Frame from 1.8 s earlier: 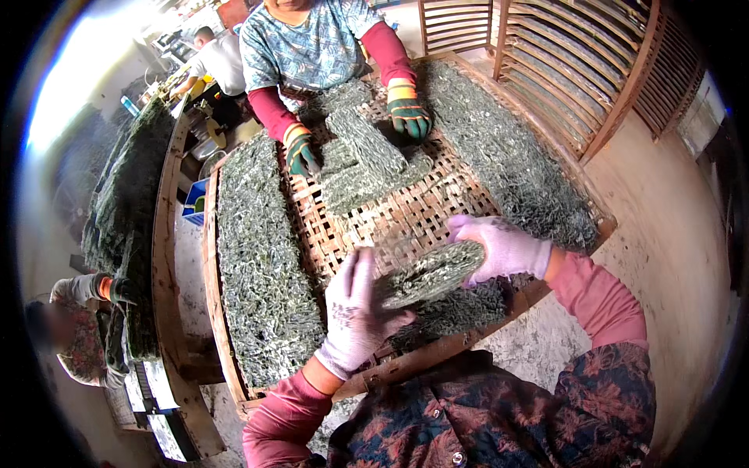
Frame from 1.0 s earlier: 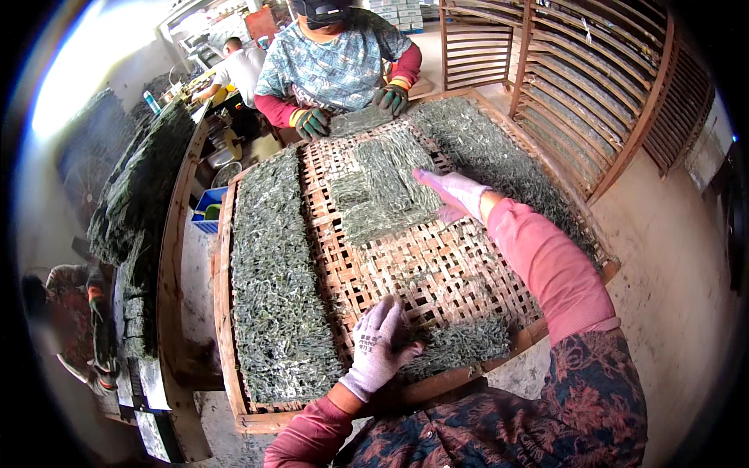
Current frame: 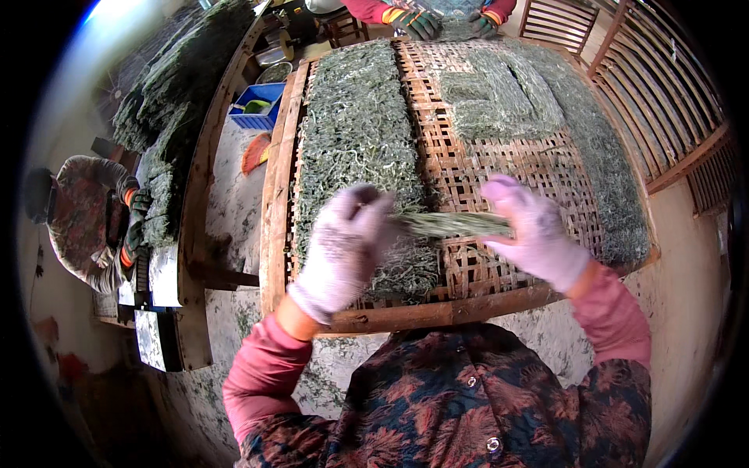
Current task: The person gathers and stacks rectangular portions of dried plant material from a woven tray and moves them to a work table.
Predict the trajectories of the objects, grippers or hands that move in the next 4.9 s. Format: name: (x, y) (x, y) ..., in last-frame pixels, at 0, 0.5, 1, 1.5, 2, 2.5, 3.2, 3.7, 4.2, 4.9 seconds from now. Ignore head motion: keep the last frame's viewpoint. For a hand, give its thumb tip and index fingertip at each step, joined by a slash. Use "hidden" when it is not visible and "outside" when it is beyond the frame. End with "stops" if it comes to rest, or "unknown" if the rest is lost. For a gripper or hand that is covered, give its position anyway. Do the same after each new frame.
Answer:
dried green plant bundle: (445, 225) (369, 234) (361, 229) (418, 192) (498, 72) (498, 73) (498, 73) (498, 73) (498, 73) hidden
dried green plant bundle: hidden hidden hidden hidden (348, 212) (366, 213) (365, 178) (392, 200) (518, 108) (513, 94)
left hand: (387, 236)/(393, 195) (309, 230)/(286, 204) (329, 267)/(278, 212) (327, 276)/(305, 229) (323, 274)/(302, 231) (309, 238)/(316, 200) (332, 179)/(301, 143) (351, 234)/(336, 185) (485, 82)/(447, 80) (490, 81)/(479, 64)
right hand: (484, 235)/(489, 193) (424, 225)/(428, 194) (406, 262)/(426, 188) (481, 208)/(481, 173) (535, 61)/(530, 65) (443, 231)/(421, 188) (391, 167)/(414, 156) (430, 218)/(428, 169) (567, 89)/(549, 94) (541, 75)/(554, 90)

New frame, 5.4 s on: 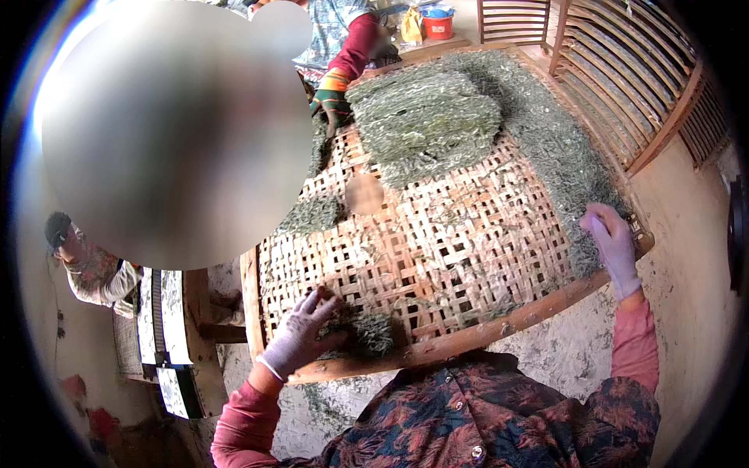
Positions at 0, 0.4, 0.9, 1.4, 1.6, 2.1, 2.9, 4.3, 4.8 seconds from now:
dried green plant bundle: (353, 335) (342, 337) (309, 207) (306, 212) (302, 228) (315, 128) (357, 89) hidden hidden
dried green plant bundle: hidden hidden hidden hidden hidden hidden (604, 254) (580, 218) (596, 242)
left hand: (342, 337)/(337, 296) (332, 347)/(333, 330) (299, 222)/(295, 204) (297, 235)/(297, 203) (292, 248)/(281, 220) (297, 118)/(303, 119) (364, 94)/(361, 90) (561, 238)/(533, 209) (576, 269)/(571, 227)
right hand: (592, 220)/(588, 208) (589, 274)/(590, 258) (598, 318)/(605, 304) (587, 327)/(597, 312) (591, 329)/(598, 317) (614, 276)/(619, 259) (637, 276)/(642, 262) (601, 219)/(600, 196) (613, 251)/(608, 214)

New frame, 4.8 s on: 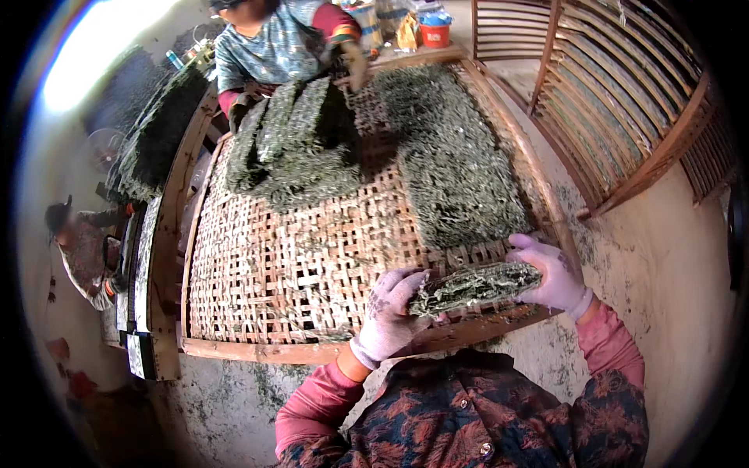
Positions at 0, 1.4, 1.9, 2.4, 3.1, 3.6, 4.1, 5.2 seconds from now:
dried green plant bundle: (474, 287) (287, 106) (287, 106) hidden hidden hidden hidden hidden
dried green plant bundle: (474, 227) (474, 227) (471, 201) (466, 202) (449, 215) (271, 127) (285, 124) hidden
dried green plant bundle: hidden hidden hidden hidden (448, 162) (448, 162) (448, 162) (436, 147)
left hand: (438, 313)/(425, 268) (407, 269)/(411, 223) (418, 211)/(405, 194) (439, 214)/(403, 184) (397, 232)/(375, 201) (232, 119)/(222, 116) (278, 120)/(280, 106) (221, 142)/(240, 171)
right hand: (512, 298)/(511, 253) (489, 208)/(476, 159) (507, 215)/(510, 179) (495, 211)/(503, 172) (483, 210)/(485, 171) (296, 96)/(347, 86) (382, 74)/(404, 89) (467, 127)/(478, 126)

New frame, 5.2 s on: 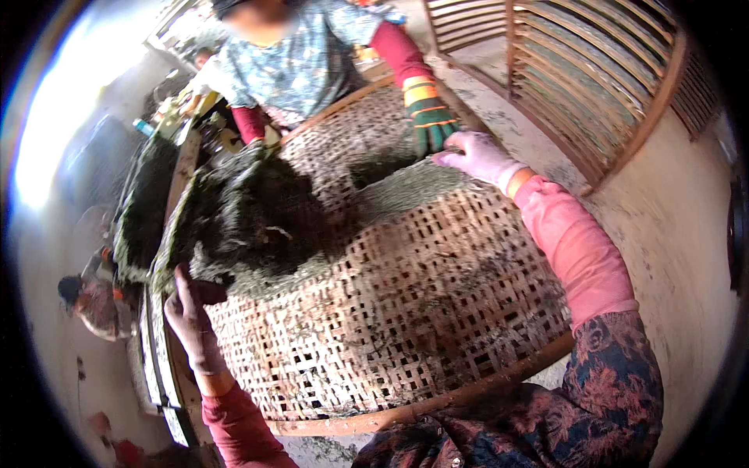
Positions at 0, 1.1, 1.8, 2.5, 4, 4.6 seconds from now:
dried green plant bundle: (410, 190) (302, 158) (205, 213) (309, 154) hidden hidden
stack of dried plant bundles: (255, 222) (255, 222) (255, 222) (285, 202) (260, 233) (158, 408)
left hand: (179, 268)/(208, 286) (223, 346)/(240, 343) (221, 316)/(237, 306) (247, 252)/(254, 243) (209, 320)/(240, 296) (169, 440)/(179, 420)
right hand: (439, 163)/(452, 153) (358, 172)/(354, 126) (207, 230)/(208, 196) (365, 186)/(363, 186) (354, 202)/(353, 198) (116, 387)/(112, 367)

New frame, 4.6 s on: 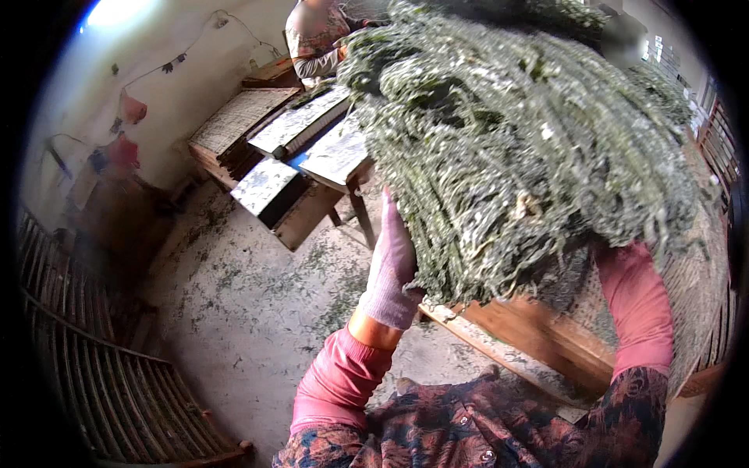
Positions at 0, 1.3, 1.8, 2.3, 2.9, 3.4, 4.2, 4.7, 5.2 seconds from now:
stack of dried plant bundles: (515, 158) (297, 163) (312, 131) (363, 102) (361, 90) stops
dried green plant bundle: hidden hidden hidden hidden (504, 259) (514, 270) (524, 251) (344, 34) (348, 57)
left hand: (389, 192)/(414, 192) (278, 215)/(291, 208) (296, 183)/(295, 184) (340, 138)/(344, 142) (370, 176)/(372, 159) (460, 256)/(485, 255) (485, 237)/(491, 222) (314, 51)/(317, 50) (316, 53)/(310, 49)
right hand: (640, 123)/(633, 112) (355, 152)/(355, 157) (398, 109)/(396, 114) (406, 123)/(406, 125) (422, 246)/(426, 240) (557, 318)/(567, 291) (581, 285)/(589, 276) (570, 307)/(582, 296) (568, 314)/(580, 305)

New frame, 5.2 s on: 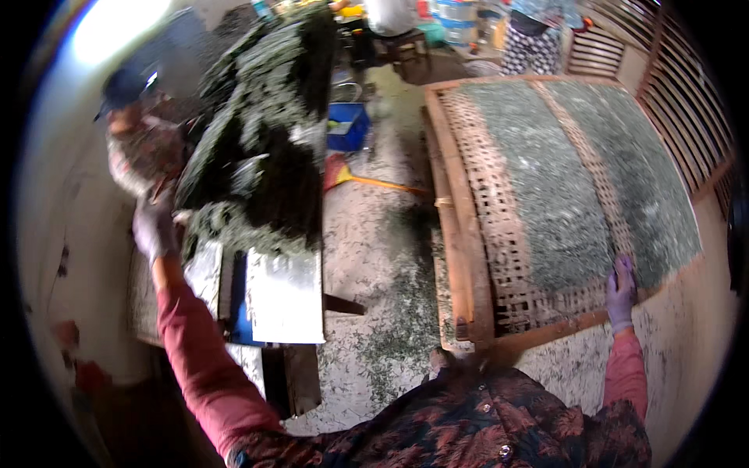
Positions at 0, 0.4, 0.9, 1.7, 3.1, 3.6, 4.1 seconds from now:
dried green plant bundle: hidden hidden hidden (610, 164) (612, 175) stops
left hand: (170, 188)/(161, 186) (346, 219)/(337, 181) (598, 201)/(587, 179) (587, 147)/(571, 140) (597, 179)/(603, 171) (612, 213)/(610, 187) (612, 194)/(597, 187)
right hand: (612, 274)/(617, 259) (606, 273)/(616, 256) (674, 247)/(674, 221) (661, 121)/(649, 104) (638, 171)/(637, 170) (648, 190)/(644, 174) (641, 191)/(643, 187)

